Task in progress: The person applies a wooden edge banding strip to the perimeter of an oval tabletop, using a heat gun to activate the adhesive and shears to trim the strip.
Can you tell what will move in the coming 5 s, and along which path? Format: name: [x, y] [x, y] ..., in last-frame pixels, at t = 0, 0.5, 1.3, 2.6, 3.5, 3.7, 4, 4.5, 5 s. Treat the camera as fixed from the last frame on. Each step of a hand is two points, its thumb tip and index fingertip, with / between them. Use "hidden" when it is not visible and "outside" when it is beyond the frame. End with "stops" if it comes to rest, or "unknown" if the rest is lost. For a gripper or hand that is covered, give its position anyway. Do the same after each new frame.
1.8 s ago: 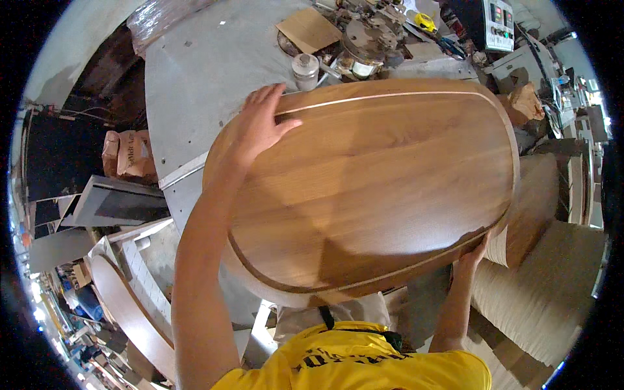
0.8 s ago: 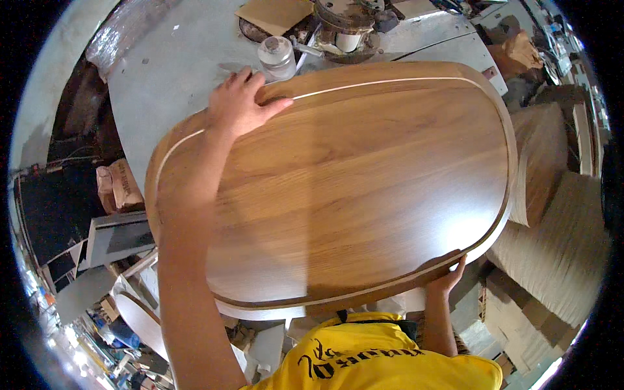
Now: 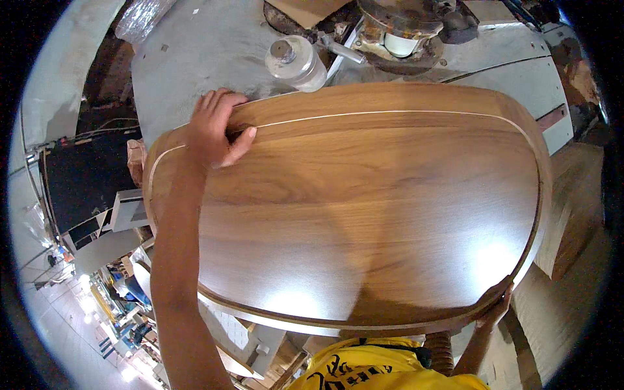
oval wooden tabletop: [349, 210] [340, 212] [326, 207] [314, 209] [303, 215] [303, 216] [307, 219] [302, 217] [299, 215]
left hand: [257, 133]/[239, 97] [297, 122]/[266, 94] [242, 139]/[212, 114] [196, 168]/[177, 152] [227, 329]/[244, 316] [239, 332]/[255, 320] [257, 337]/[271, 326] [273, 338]/[284, 330] [293, 339]/[299, 332]
right hand: [514, 284]/[507, 276] [501, 287]/[491, 279] [488, 285]/[501, 266] [478, 267]/[493, 242] [459, 233]/[491, 208] [458, 228]/[483, 197] [454, 208]/[454, 170] [435, 173]/[425, 129] [412, 141]/[391, 103]

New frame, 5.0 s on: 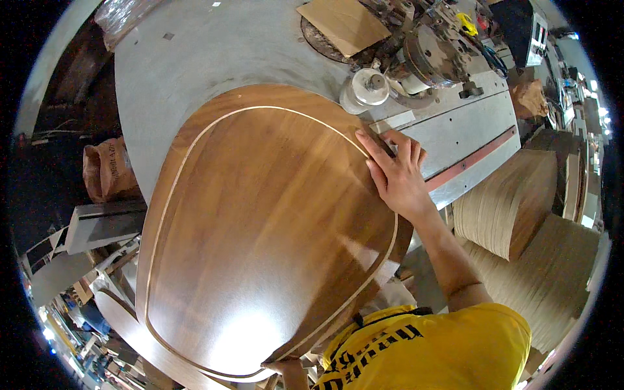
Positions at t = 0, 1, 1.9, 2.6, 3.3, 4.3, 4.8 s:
oval wooden tabletop: [268, 229] [259, 225] [242, 220] [253, 242] [288, 270] [302, 260] [301, 247]
left hand: [268, 349]/[271, 342] [300, 355]/[300, 348] [258, 342]/[267, 334] [278, 359]/[297, 348] [295, 369]/[312, 347] [270, 337]/[274, 322] [292, 333]/[296, 320]
right hand: [374, 164]/[363, 136] [372, 224]/[382, 191] [348, 174]/[348, 140] [338, 247]/[350, 222] [360, 181]/[366, 155] [354, 129]/[352, 114] [402, 174]/[401, 154]

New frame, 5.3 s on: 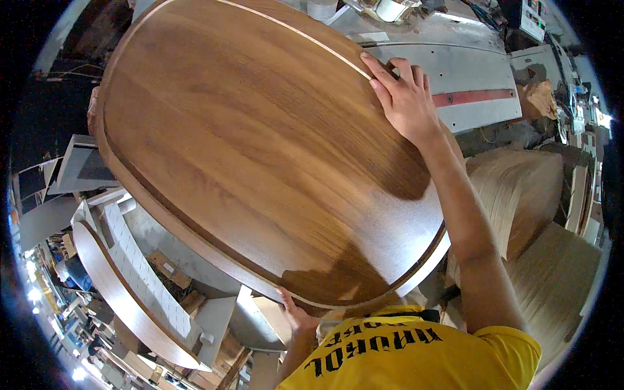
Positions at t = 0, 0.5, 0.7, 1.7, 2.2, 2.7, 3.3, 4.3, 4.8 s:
oval wooden tabletop: [265, 148] [265, 144] [261, 143] [261, 152] [240, 154] [240, 136] [234, 142] [234, 145] [230, 151]
left hand: [281, 289]/[288, 282] [284, 285]/[294, 272] [284, 284]/[295, 271] [272, 276]/[289, 256] [243, 284]/[250, 269] [107, 259]/[113, 254] [105, 236]/[116, 232] [139, 283]/[152, 282] [161, 304]/[174, 290]
right hand: [376, 83]/[367, 58] [350, 63]/[338, 39] [338, 59]/[326, 39] [407, 218]/[436, 194] [389, 207]/[417, 184] [381, 203]/[411, 179] [368, 183]/[400, 151] [360, 117]/[351, 83] [342, 86]/[328, 62]

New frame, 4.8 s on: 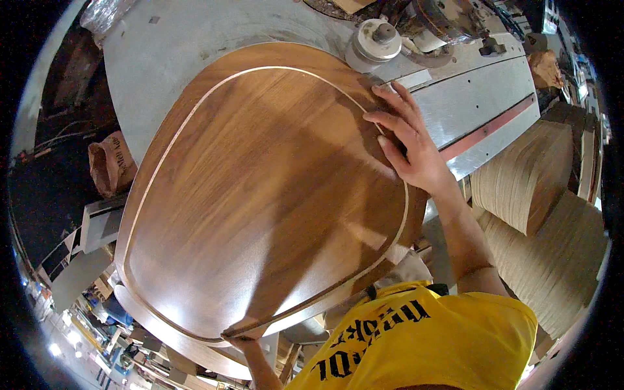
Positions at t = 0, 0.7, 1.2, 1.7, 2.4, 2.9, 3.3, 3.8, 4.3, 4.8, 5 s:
oval wooden tabletop: [265, 193] [268, 196] [263, 199] [253, 199] [257, 192] [250, 190] [246, 188] [256, 205] [259, 220] [232, 223] [214, 244]
left hand: [220, 333]/[229, 317] [258, 339]/[265, 328] [274, 339]/[282, 323] [291, 337]/[302, 322] [308, 330]/[322, 315] [278, 328]/[291, 316] [258, 334]/[269, 324] [271, 332]/[280, 320] [213, 288]/[220, 285] [178, 263]/[179, 260] [162, 279]/[165, 273]
right hand: [386, 137]/[372, 115] [406, 215]/[442, 183] [351, 252]/[392, 224] [348, 232]/[380, 197] [352, 182]/[353, 140] [339, 154]/[347, 105] [330, 133]/[358, 95] [320, 93]/[341, 72] [333, 63]/[336, 52] [299, 72]/[321, 48] [339, 92]/[349, 59]

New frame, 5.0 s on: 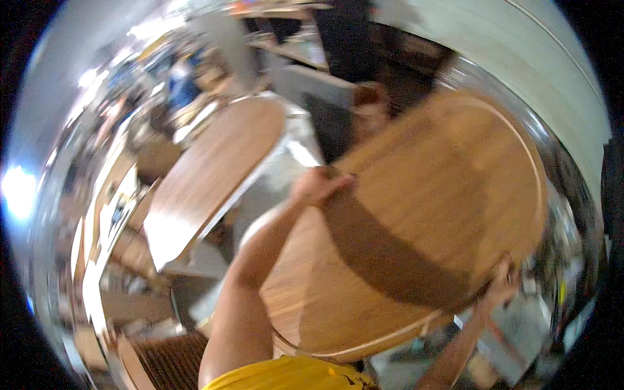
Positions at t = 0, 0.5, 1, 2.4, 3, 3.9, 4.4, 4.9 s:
oval wooden tabletop: [405, 229] [471, 326] [442, 344] hidden hidden hidden hidden hidden
left hand: [349, 180]/[334, 179] [465, 248]/[460, 209] [482, 299]/[483, 282] [531, 345]/[559, 333] unknown
right hand: [508, 261]/[515, 257] [483, 387]/outside outside unknown

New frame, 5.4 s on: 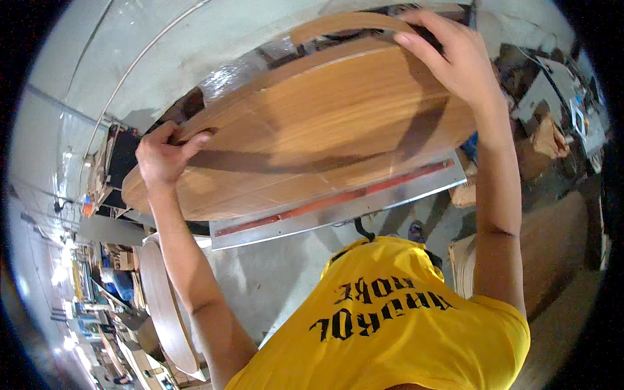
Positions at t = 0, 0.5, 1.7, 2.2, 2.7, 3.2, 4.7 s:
oval wooden tabletop: [307, 132] [301, 127] [316, 127] [344, 122] [353, 123] [349, 186] [370, 108]
wood-grain edge banding strip: [351, 21] [354, 23] [355, 27] [374, 29] hidden hidden [337, 63]
blue heat gun: [471, 144] [471, 144] [471, 144] [471, 144] [471, 144] [471, 144] [589, 107]
left hand: [208, 134]/[176, 137] [271, 97]/[263, 78] [299, 102]/[265, 47] [319, 44]/[309, 36] [218, 66]/[205, 60] [249, 45]/[238, 51] [306, 83]/[290, 61]
right hand: [400, 36]/[409, 17] [407, 36]/[414, 20] [402, 43]/[411, 28] [415, 51]/[421, 11] [501, 150]/[499, 154] [466, 157]/[469, 153] [577, 108]/[579, 106]

